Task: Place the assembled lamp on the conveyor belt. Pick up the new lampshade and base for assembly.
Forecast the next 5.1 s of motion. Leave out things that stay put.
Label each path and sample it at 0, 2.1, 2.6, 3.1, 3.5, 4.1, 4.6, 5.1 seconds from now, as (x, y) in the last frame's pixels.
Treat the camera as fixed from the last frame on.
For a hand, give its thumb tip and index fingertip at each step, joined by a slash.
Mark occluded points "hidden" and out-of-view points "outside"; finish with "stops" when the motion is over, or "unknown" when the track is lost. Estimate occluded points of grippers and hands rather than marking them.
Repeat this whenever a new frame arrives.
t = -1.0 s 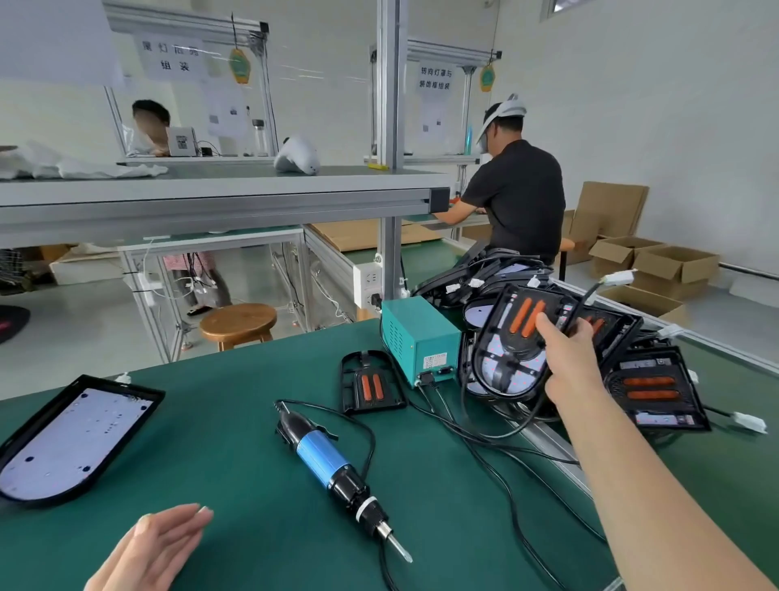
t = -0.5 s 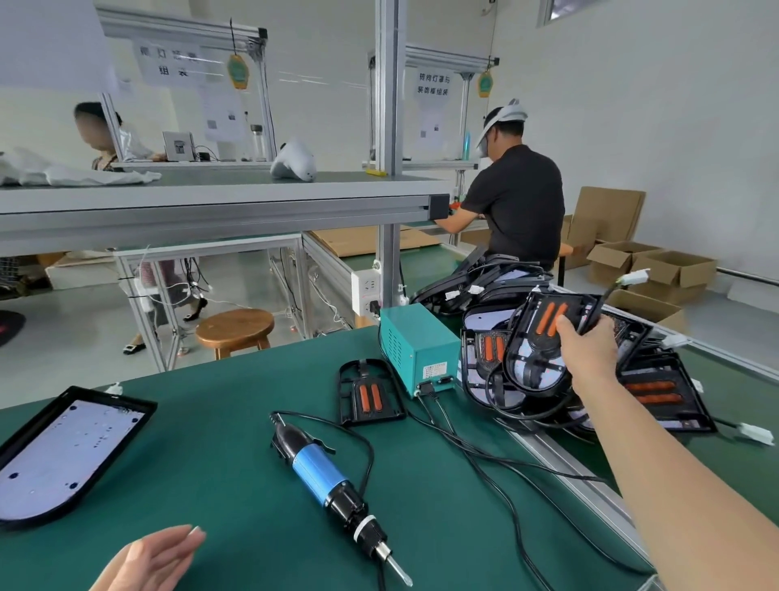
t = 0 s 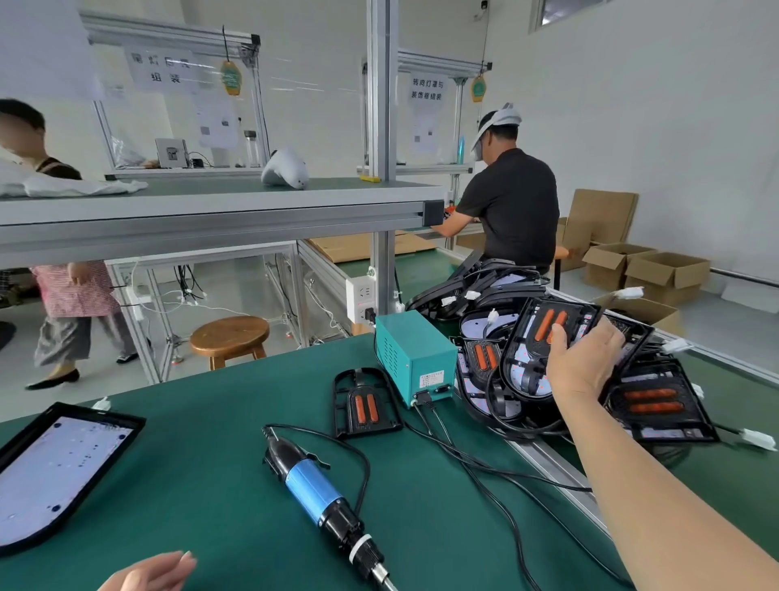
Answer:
black lamp base with white LED board: (57, 475) (57, 475) (57, 475) (57, 475) (57, 475) (57, 475) (77, 465) (177, 455)

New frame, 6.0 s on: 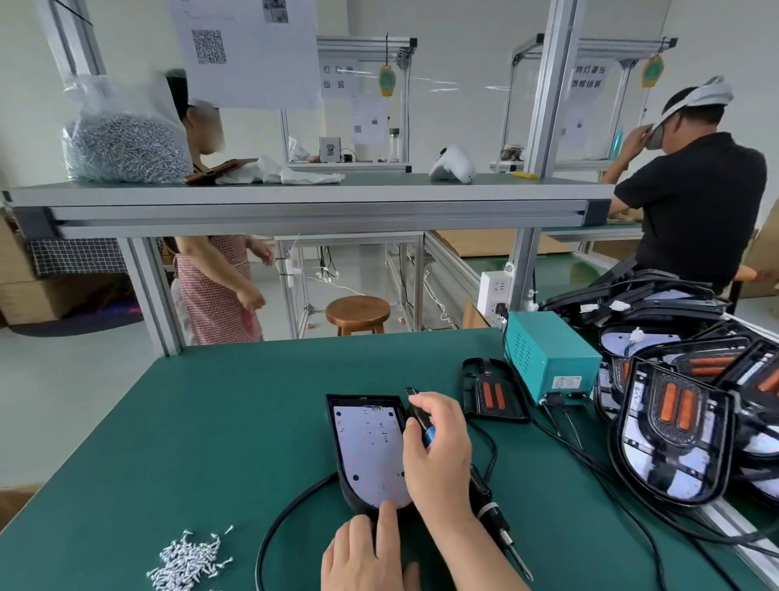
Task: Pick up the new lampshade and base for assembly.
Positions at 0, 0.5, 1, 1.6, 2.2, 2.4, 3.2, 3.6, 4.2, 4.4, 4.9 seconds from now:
black lamp base with white LED board: (370, 452) (373, 453) (373, 452) (373, 454) (368, 454) (373, 457) (375, 456) (372, 453) (369, 464) (376, 471) (391, 489)
lampshade with two orange strips: (494, 390) (477, 381) (475, 356) (461, 355) (402, 417) (390, 411) (381, 440) (380, 437) (362, 445) (369, 451) (381, 467)
left hand: outside/(394, 545) outside/(401, 535) outside/(395, 534) outside/(400, 540) outside/(398, 546) outside/(396, 544) outside/(411, 506) outside/(418, 537) (409, 559)/(421, 533) (416, 554)/(428, 541) (335, 498)/(337, 517)
right hand: (416, 420)/(409, 399) (496, 399)/(463, 385) (468, 376)/(475, 376) (478, 301)/(473, 291) (429, 357)/(429, 358) (423, 353)/(424, 361) (408, 391)/(390, 390) (405, 398)/(386, 388) (323, 443)/(337, 398) (344, 452)/(346, 402) (345, 460)/(352, 415)

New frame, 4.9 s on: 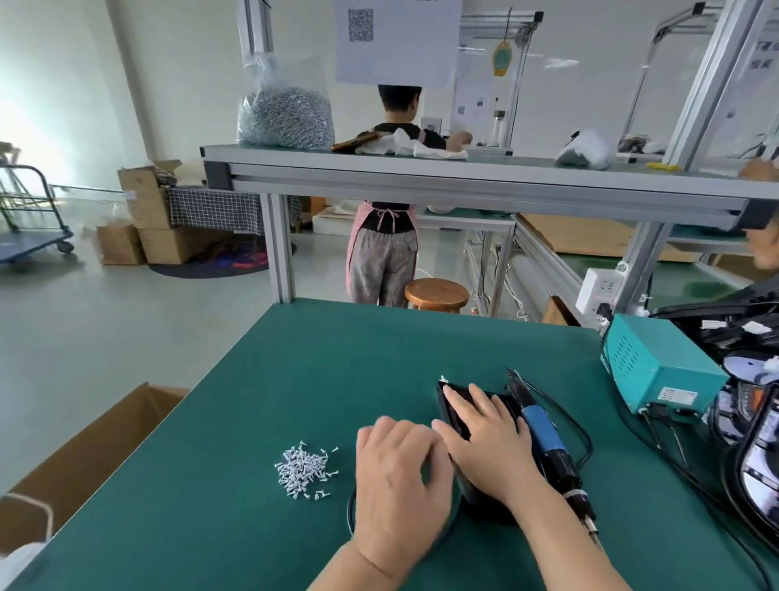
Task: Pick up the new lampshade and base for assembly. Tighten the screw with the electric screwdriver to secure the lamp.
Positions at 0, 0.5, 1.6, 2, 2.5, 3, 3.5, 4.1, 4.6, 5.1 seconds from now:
lampshade with two orange strips: (469, 433) (473, 428) (491, 447) stops
blue and black electric screwdriver: (547, 441) (547, 441) (548, 437) (552, 434) (587, 426) (596, 372) (602, 379) (605, 377) (600, 375) (591, 384)
left hand: (436, 443)/(435, 459) (328, 432)/(330, 433) (427, 442)/(437, 442) (425, 447)/(438, 444) (423, 444)/(439, 442) (428, 443)/(440, 444) (419, 417)/(429, 409) (490, 425)/(504, 404) (487, 429)/(504, 407) (477, 435)/(494, 401)
right hand: (437, 418)/(444, 381) (441, 414)/(447, 383) (531, 426)/(560, 412) (533, 430)/(557, 418) (561, 411)/(567, 420) (588, 339)/(575, 349) (610, 347)/(596, 353) (607, 345)/(597, 353) (594, 342)/(589, 352) (583, 353)/(583, 366)

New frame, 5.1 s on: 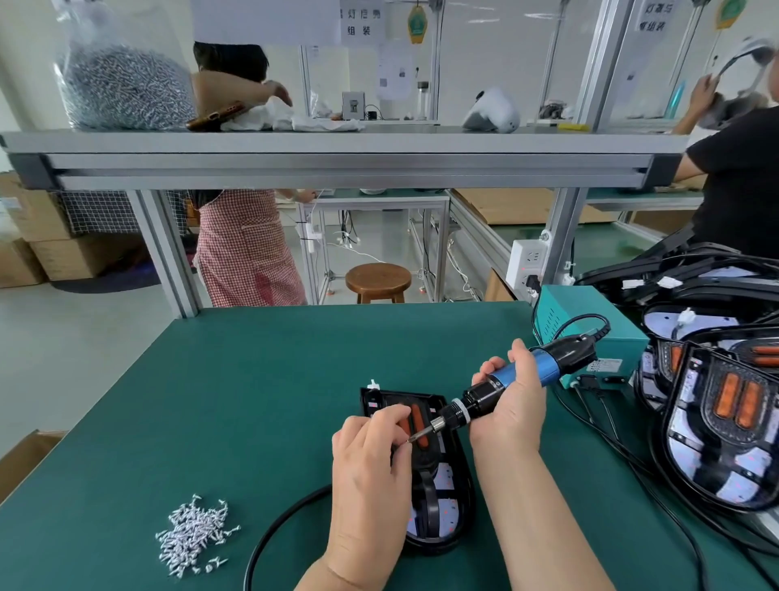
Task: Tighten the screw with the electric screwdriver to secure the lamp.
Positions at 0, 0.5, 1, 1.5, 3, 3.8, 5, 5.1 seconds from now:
black lamp base with white LED board: (424, 475) (418, 472) (420, 503) (419, 503) (419, 503) (417, 502) (409, 509) (413, 510)
lampshade with two orange strips: (425, 461) (417, 457) (417, 486) (417, 485) (416, 485) (414, 484) (406, 491) (408, 490)
blue and black electric screwdriver: (514, 377) (532, 369) (540, 319) (503, 313) (497, 321) (479, 317) (491, 421) (493, 421)
small silver screw: (408, 441) (421, 434) (440, 423) (441, 430) (439, 433) (438, 435) hidden hidden
left hand: (401, 449)/(412, 412) (387, 413)/(350, 395) (405, 461)/(392, 428) (403, 459)/(389, 428) stops
right hand: (508, 338)/(509, 351) (528, 328)/(529, 337) (518, 289)/(526, 297) (473, 291)/(483, 296) (459, 305)/(474, 299) (441, 319)/(454, 312) (495, 370)/(489, 375) (501, 374)/(489, 377)

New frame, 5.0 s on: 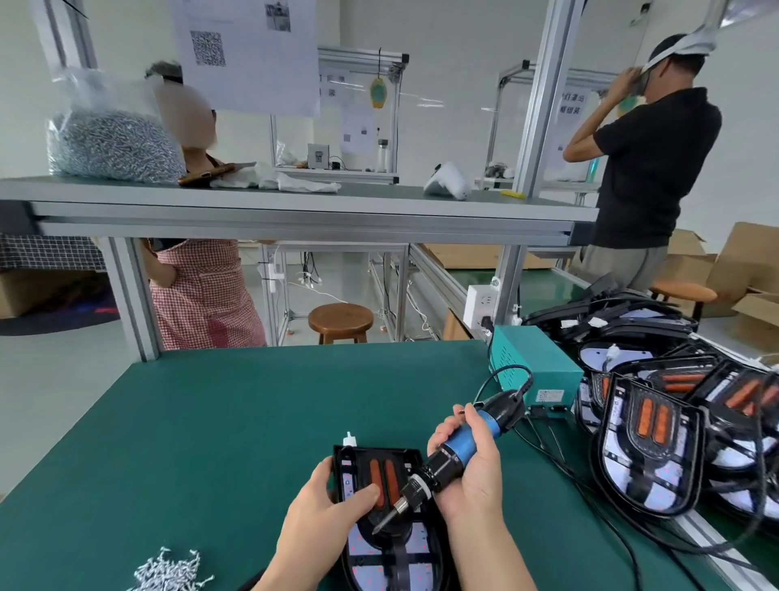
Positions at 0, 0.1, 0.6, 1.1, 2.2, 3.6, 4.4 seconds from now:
black lamp base with white LED board: (389, 536) (393, 538) (387, 519) stops
lampshade with two orange strips: (387, 517) (390, 518) (390, 499) stops
blue and black electric screwdriver: (458, 450) (459, 450) (443, 449) (442, 451) (437, 451) (445, 446) (442, 448)
small silver screw: hidden hidden hidden hidden hidden (371, 509) (387, 521)
left hand: (381, 489)/(363, 460) (384, 490)/(361, 461) (193, 551)/(203, 538) (186, 567)/(191, 562) (209, 504)/(220, 488) (366, 521)/(372, 523) (389, 530)/(400, 509)
right hand: (460, 402)/(454, 408) (465, 406)/(454, 410) (452, 401)/(440, 408) (458, 402)/(437, 409) (453, 400)/(436, 409) (464, 401)/(444, 406) (456, 402)/(436, 408)

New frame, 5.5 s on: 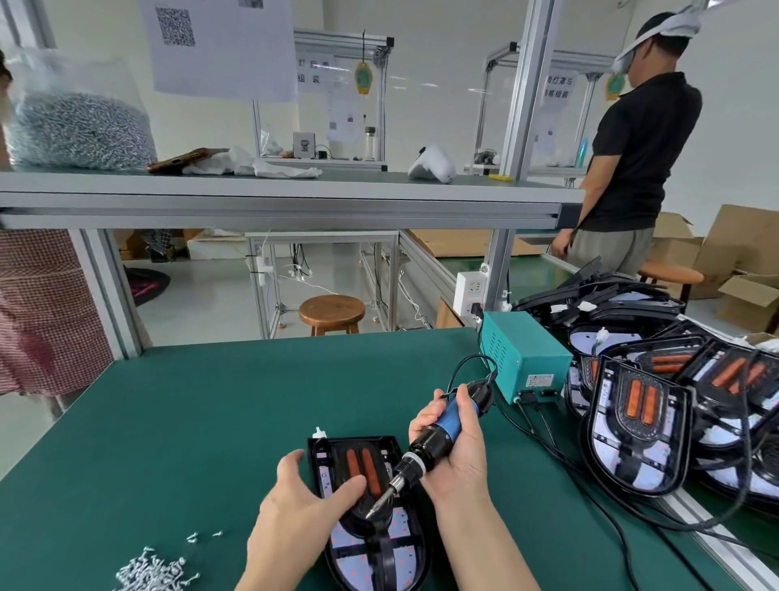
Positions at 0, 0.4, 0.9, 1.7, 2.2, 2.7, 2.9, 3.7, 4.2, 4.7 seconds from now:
blue and black electric screwdriver: (438, 436) (468, 397) (456, 384) (443, 391) (448, 393) (467, 406) (466, 405) (428, 439) stops
small silver screw: (369, 515) (403, 521) (407, 525) (402, 536) (405, 537) hidden hidden hidden hidden hidden
left hand: (359, 473)/(303, 448) (362, 482)/(324, 460) (360, 483)/(327, 461) (360, 480)/(317, 456) (364, 480)/(323, 455) (365, 483)/(331, 457) (365, 484)/(333, 460) (363, 484)/(336, 466) (338, 463)/(303, 456) (202, 509)/(223, 504)
right hand: (453, 383)/(434, 389) (454, 353)/(454, 366) (423, 359)/(434, 369) (408, 371)/(417, 376) (411, 389)/(425, 391) (435, 391)/(438, 383) (438, 376)/(442, 376) (444, 388)/(422, 401) stops

